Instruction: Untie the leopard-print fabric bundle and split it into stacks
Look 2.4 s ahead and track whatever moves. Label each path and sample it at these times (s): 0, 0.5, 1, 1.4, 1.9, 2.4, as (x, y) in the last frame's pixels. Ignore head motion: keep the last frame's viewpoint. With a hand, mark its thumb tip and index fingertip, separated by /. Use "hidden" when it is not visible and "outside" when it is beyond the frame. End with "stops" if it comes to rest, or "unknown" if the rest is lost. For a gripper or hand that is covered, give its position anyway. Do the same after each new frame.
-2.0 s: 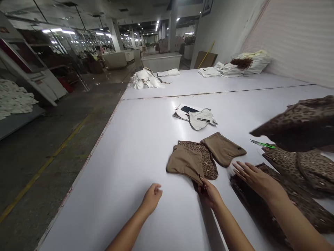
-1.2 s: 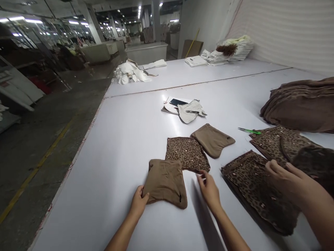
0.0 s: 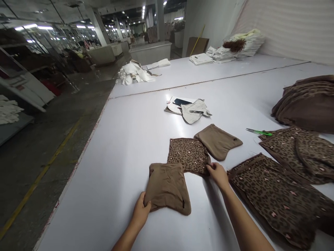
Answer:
small leopard-print fabric piece: (189, 155) (190, 156) (191, 148) (199, 134) (190, 171) (191, 171)
left hand: (151, 201)/(151, 193) (152, 201)/(151, 194) (152, 199)/(151, 193) (151, 200)/(148, 185) (144, 223)/(142, 208) (141, 221)/(140, 208)
right hand: (208, 163)/(209, 163) (207, 158)/(204, 158) (208, 139)/(205, 140) (212, 132)/(210, 129) (207, 174)/(204, 174) (204, 171)/(201, 170)

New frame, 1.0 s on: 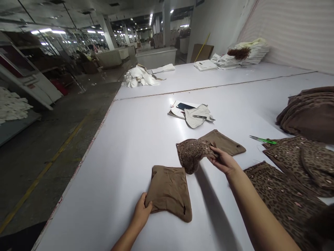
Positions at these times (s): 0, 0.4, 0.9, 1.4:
small leopard-print fabric piece: (194, 152) (203, 139) (192, 175) (194, 175)
left hand: (153, 202)/(152, 195) (152, 202)/(150, 187) (145, 224)/(143, 209) (142, 222)/(141, 209)
right hand: (211, 145)/(208, 145) (216, 138)/(214, 135) (209, 180)/(205, 179) (206, 177)/(203, 175)

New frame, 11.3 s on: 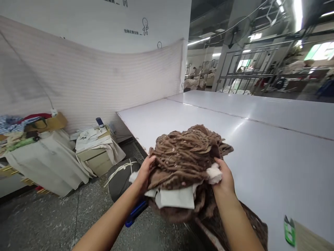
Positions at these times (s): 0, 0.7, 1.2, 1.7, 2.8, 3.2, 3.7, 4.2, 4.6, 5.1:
leopard-print fabric bundle: (185, 167) (187, 144) (186, 140) (183, 134) (173, 135) (171, 132) (174, 132) (176, 134) (176, 134) (185, 133)
white fabric tie strip: (214, 173) (212, 155) hidden hidden (174, 127) (170, 130) (175, 130) (178, 135) (183, 135) (194, 132)
gray pattern paper: (175, 197) (174, 134) (173, 125) (169, 117) (155, 122) (156, 115) (160, 115) (160, 115) (160, 115) (173, 127)
left hand: (153, 156)/(158, 154) (175, 132)/(175, 124) (186, 128)/(187, 125) (184, 125)/(185, 126) (162, 130)/(164, 129) (161, 121)/(163, 118) (169, 129)/(177, 125) (167, 129)/(175, 124) (172, 129)/(178, 124) (183, 130)/(188, 123)
right hand: (216, 155)/(210, 156) (207, 146)/(204, 147) (201, 125)/(208, 122) (188, 127)/(187, 125) (179, 127)/(179, 126) (173, 129)/(173, 131) (180, 127)/(180, 131) (216, 118)/(215, 114) (188, 127)/(188, 129) (192, 135)/(196, 129)

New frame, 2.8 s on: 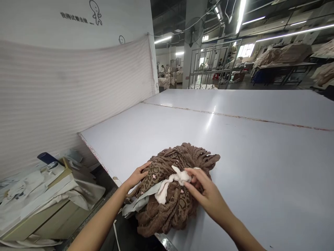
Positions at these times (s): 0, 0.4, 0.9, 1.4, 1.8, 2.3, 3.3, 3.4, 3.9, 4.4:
leopard-print fabric bundle: (175, 187) (173, 188) (178, 188) (180, 187) (181, 185) (192, 175) (204, 161) (204, 160) (207, 155) (209, 153)
white fabric tie strip: (176, 178) (169, 183) (180, 183) (187, 193) (193, 186) (207, 172) (219, 191) (225, 193) (231, 191) (231, 189)
gray pattern paper: (140, 202) (139, 203) (151, 199) (151, 199) (151, 199) (181, 195) (187, 205) stops
left hand: (152, 171)/(153, 163) (148, 169)/(151, 157) (167, 180)/(177, 167) (162, 177)/(173, 163) (170, 173)/(178, 161) (187, 168)/(191, 154) (204, 161)/(203, 148) (205, 160)/(203, 147) (209, 152)/(203, 141) (211, 151)/(209, 141)
right hand: (188, 182)/(185, 173) (175, 182)/(175, 182) (188, 177)/(189, 186) (262, 163)/(246, 148) (197, 169)/(196, 169) (205, 179)/(207, 163) (214, 206)/(206, 199) (220, 205)/(212, 196) (239, 190)/(227, 181) (229, 165)/(233, 163)

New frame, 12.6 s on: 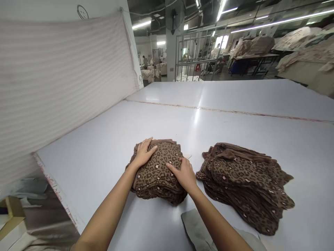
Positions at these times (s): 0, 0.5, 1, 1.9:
gray pattern paper: (211, 236) (211, 236) (211, 236) outside
left hand: (155, 147)/(153, 138) (132, 147)/(138, 144) (151, 155)/(145, 143) (172, 161)/(168, 146)
right hand: (169, 163)/(178, 158) (169, 156)/(169, 151) (275, 158)/(271, 160) (249, 246)/(252, 238)

